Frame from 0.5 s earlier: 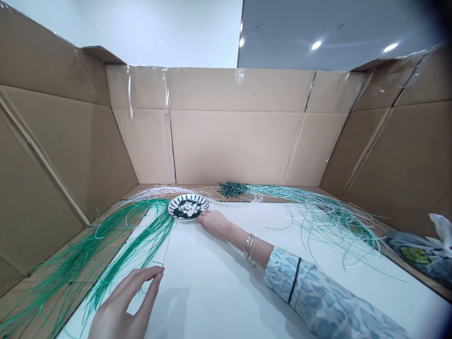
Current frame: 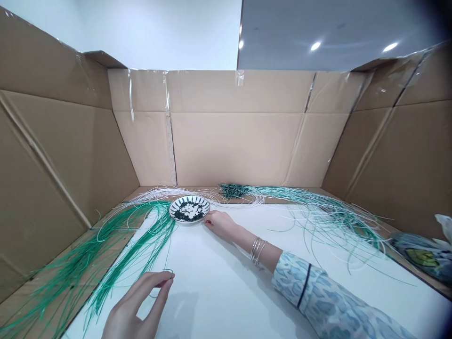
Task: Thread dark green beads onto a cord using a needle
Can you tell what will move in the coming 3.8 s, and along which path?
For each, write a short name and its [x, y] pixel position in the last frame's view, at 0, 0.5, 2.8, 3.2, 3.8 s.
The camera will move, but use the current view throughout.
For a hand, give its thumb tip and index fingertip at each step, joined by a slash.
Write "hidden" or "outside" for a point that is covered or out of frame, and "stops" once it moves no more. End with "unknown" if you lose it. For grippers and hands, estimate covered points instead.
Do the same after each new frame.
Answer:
thin dark green cord: [168, 252] [168, 251] [210, 314] [281, 298] [237, 330]
left hand: [168, 284]/[171, 281] [171, 285]/[173, 282] [158, 251]/[156, 232] [228, 274]/[229, 254] [251, 291]/[255, 320]

